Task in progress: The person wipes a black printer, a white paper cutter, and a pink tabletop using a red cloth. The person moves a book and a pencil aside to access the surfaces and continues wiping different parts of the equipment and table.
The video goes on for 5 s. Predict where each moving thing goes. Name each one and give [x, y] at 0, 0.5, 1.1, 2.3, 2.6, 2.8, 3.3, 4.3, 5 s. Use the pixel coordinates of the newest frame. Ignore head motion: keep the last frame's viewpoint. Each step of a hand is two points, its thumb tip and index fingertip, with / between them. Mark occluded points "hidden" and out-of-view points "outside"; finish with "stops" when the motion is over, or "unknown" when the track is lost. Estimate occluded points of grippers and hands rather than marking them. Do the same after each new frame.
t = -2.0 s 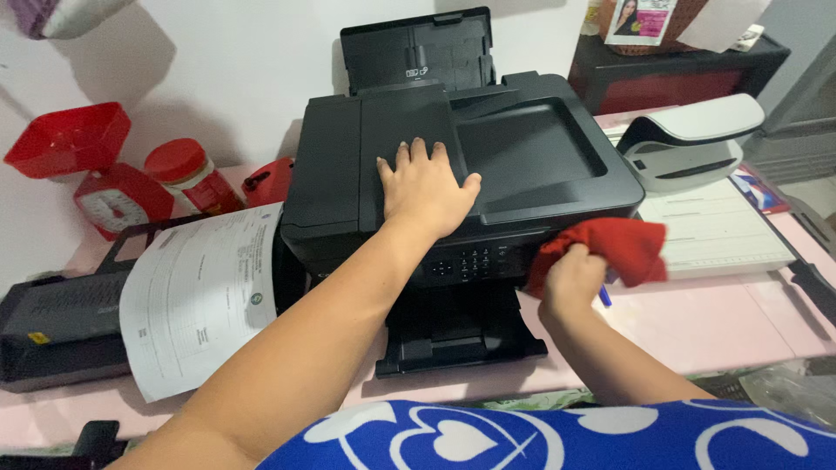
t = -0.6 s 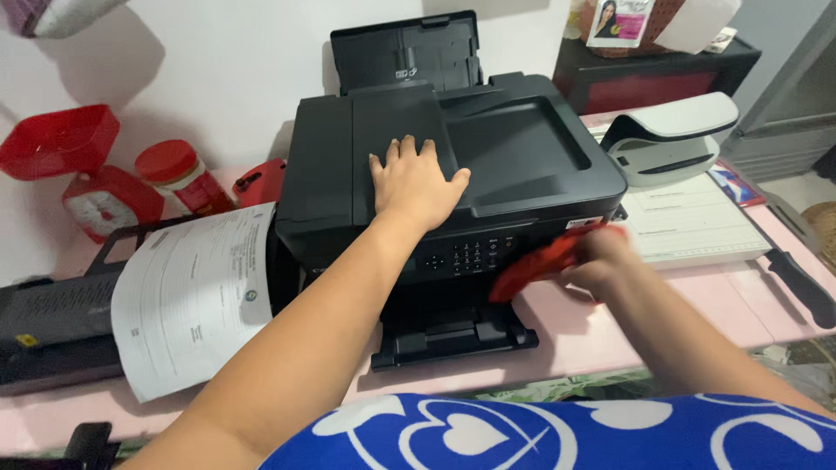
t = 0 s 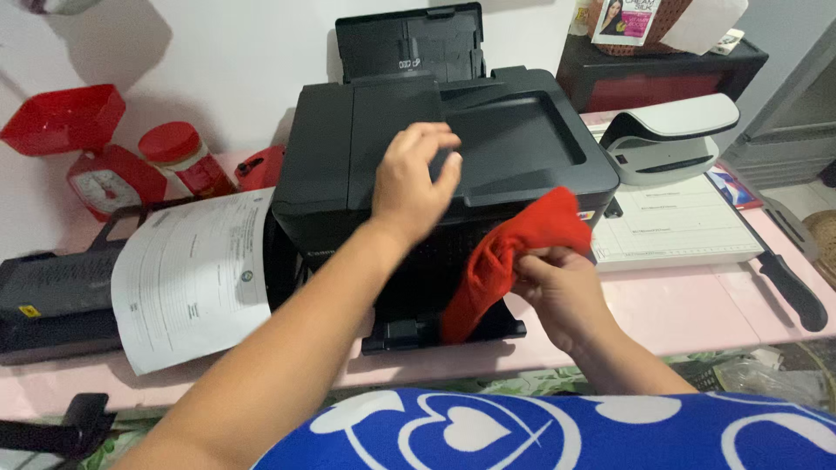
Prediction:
red cloth: [509, 255] [397, 239] [529, 235] [476, 225] [387, 233] [468, 229] [428, 259] [453, 278] [395, 300]
left hand: [459, 156]/[455, 142] [404, 240]/[375, 226] [509, 251]/[514, 223] [495, 260]/[482, 237] [423, 252]/[401, 235] [503, 259]/[485, 238] [372, 213]/[361, 210] [471, 277]/[451, 254] [400, 327]/[398, 308]
right hand: [525, 258]/[520, 254] [543, 266]/[535, 269] [583, 223]/[570, 223] [558, 227]/[545, 184] [565, 229]/[546, 182] [565, 238]/[547, 187] [566, 244]/[546, 185] [561, 241]/[542, 183] [562, 274]/[555, 248]

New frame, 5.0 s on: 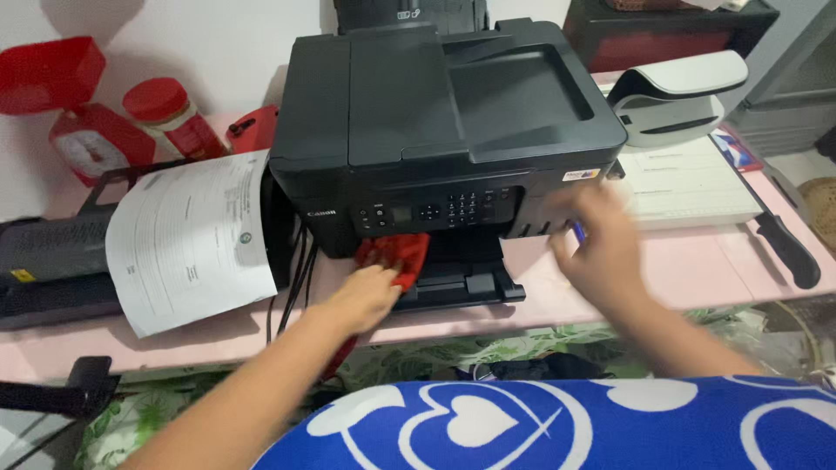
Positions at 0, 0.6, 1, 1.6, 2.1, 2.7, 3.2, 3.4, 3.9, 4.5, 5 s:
red cloth: [392, 261] [438, 298] [408, 271] [414, 268] [417, 290] [443, 285] [457, 262] [465, 254] [425, 294] [398, 297] [400, 358]
left hand: [397, 288]/[395, 270] [418, 306]/[423, 301] [461, 281]/[434, 251] [456, 243]/[430, 230] [442, 237]/[416, 235] [478, 221]/[453, 196] [501, 251]/[491, 218] [491, 273]/[499, 241] [387, 325]/[426, 303] [367, 333]/[414, 302] [387, 331]/[404, 332]
right hand: [560, 233]/[554, 206] [519, 289]/[512, 288] [484, 323]/[477, 309] [523, 319]/[503, 295] [517, 317]/[502, 296] [515, 314]/[505, 296] [519, 309]/[506, 292] [525, 303]/[512, 289] [522, 298]/[522, 280] [528, 301]/[528, 288] [528, 299]/[515, 303]

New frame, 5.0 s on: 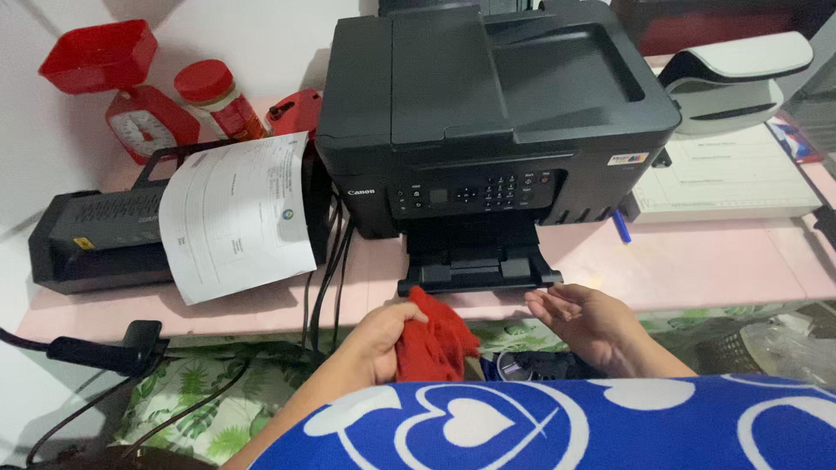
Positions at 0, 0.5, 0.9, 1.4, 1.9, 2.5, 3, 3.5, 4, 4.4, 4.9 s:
red cloth: [434, 342] [376, 259] [359, 271] [368, 291] [382, 302] [445, 302] [555, 257] [589, 290] [563, 292] [569, 306] [593, 292]
black printer output tray: [475, 262] [475, 262] [471, 254] [472, 249] [465, 226] [474, 221] stops
left hand: [422, 315]/[437, 317] [409, 267]/[401, 232] [429, 253]/[405, 222] [398, 246]/[383, 264] [414, 249]/[395, 262] [485, 275]/[466, 255] [536, 250]/[538, 247] [568, 274]/[556, 230] [527, 262]/[518, 235] [532, 260]/[524, 236] [519, 282]/[510, 256]
right hand: [564, 288]/[549, 293] [538, 273]/[527, 278] [527, 279]/[515, 285] [517, 277]/[503, 285] [505, 219]/[493, 228] [497, 226]/[494, 226] [594, 218]/[578, 217] [600, 238]/[601, 234] [559, 251]/[565, 219] [561, 253]/[565, 227] [586, 246]/[591, 228]

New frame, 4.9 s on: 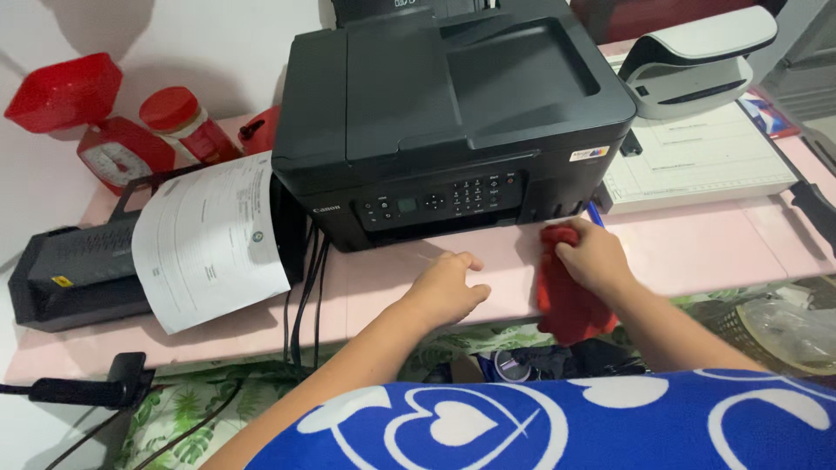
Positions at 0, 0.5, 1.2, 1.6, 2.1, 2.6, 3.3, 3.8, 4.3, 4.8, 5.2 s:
red cloth: [570, 290] [558, 287] [549, 294] [557, 297] [575, 283] [557, 277] [574, 287] [579, 298] [430, 283] [533, 287] [490, 303]
left hand: [486, 290]/[478, 263] [486, 290]/[478, 265] [484, 276]/[476, 254] [488, 273]/[480, 246] [481, 275]/[474, 250] [476, 278]/[467, 257] [471, 284]/[461, 262] [461, 287]/[452, 265] [405, 309]/[398, 289] [424, 305]/[418, 284] [453, 300]/[451, 283]
right hand: [559, 244]/[564, 224] [562, 236]/[567, 209] [550, 249]/[552, 229] [551, 234]/[556, 233] [594, 233]/[605, 225] [563, 237]/[576, 213] [574, 239]/[579, 219] [595, 249]/[615, 225] [402, 322]/[411, 282] [514, 273]/[520, 236] [482, 318]/[466, 280]

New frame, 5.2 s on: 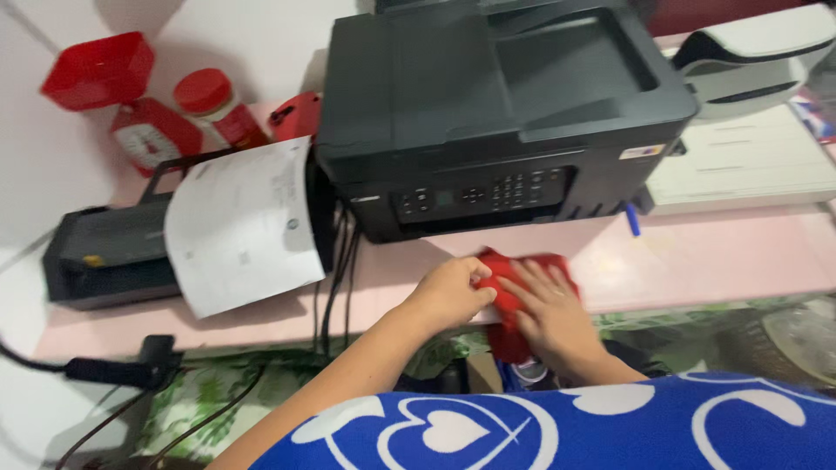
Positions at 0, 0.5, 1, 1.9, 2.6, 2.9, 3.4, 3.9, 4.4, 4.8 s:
red cloth: [525, 298] [801, 276] [781, 260] [617, 280] [514, 287] [611, 284] [423, 283] [468, 285] [393, 308] [623, 289]
left hand: [490, 293]/[486, 276] [523, 275]/[515, 257] [528, 268]/[519, 252] [460, 300]/[452, 282] [463, 309]/[459, 291] [429, 314]/[424, 294] [385, 312]/[378, 295] [418, 303]/[413, 288] [399, 302]/[400, 292] [462, 287]/[457, 281]
right hand: [517, 313]/[501, 273] [786, 229]/[823, 218] [755, 243]/[772, 219] [601, 245]/[628, 234] [501, 304]/[512, 265] [568, 264]/[611, 235] [381, 296]/[392, 252] [453, 302]/[440, 268] [385, 351]/[367, 334] [636, 325]/[615, 289]

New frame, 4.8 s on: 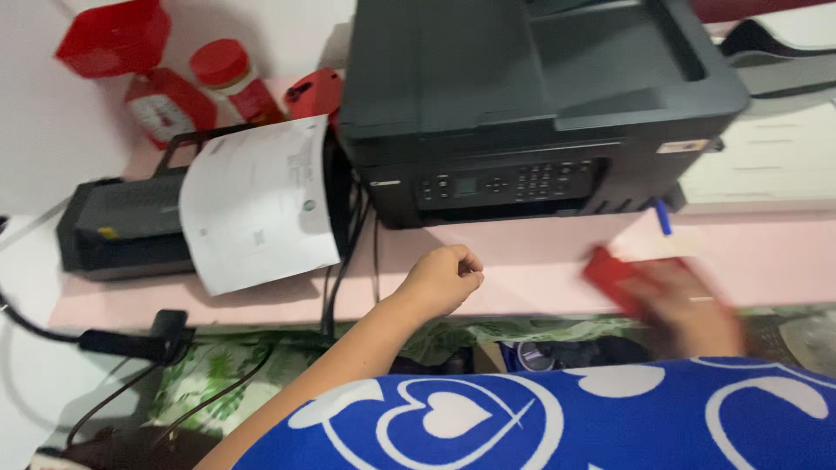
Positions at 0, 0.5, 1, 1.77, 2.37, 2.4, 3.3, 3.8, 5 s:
red cloth: [647, 287] [653, 274] outside outside [718, 265] [739, 261] [488, 298] [599, 289] [490, 262]
left hand: [481, 279]/[476, 272] [555, 270]/[551, 265] [569, 262]/[565, 258] [573, 249]/[567, 246] [540, 255]/[533, 249] [535, 256]/[528, 249] [443, 346]/[437, 334] [440, 311]/[435, 300] [428, 276]/[413, 264]
right hand: [658, 325]/[639, 287] [651, 298]/[651, 258] outside [822, 240]/outside [696, 288]/[715, 250] [713, 282]/[738, 248] [459, 317]/[465, 267] [555, 280]/[596, 240] [461, 280]/[444, 237]

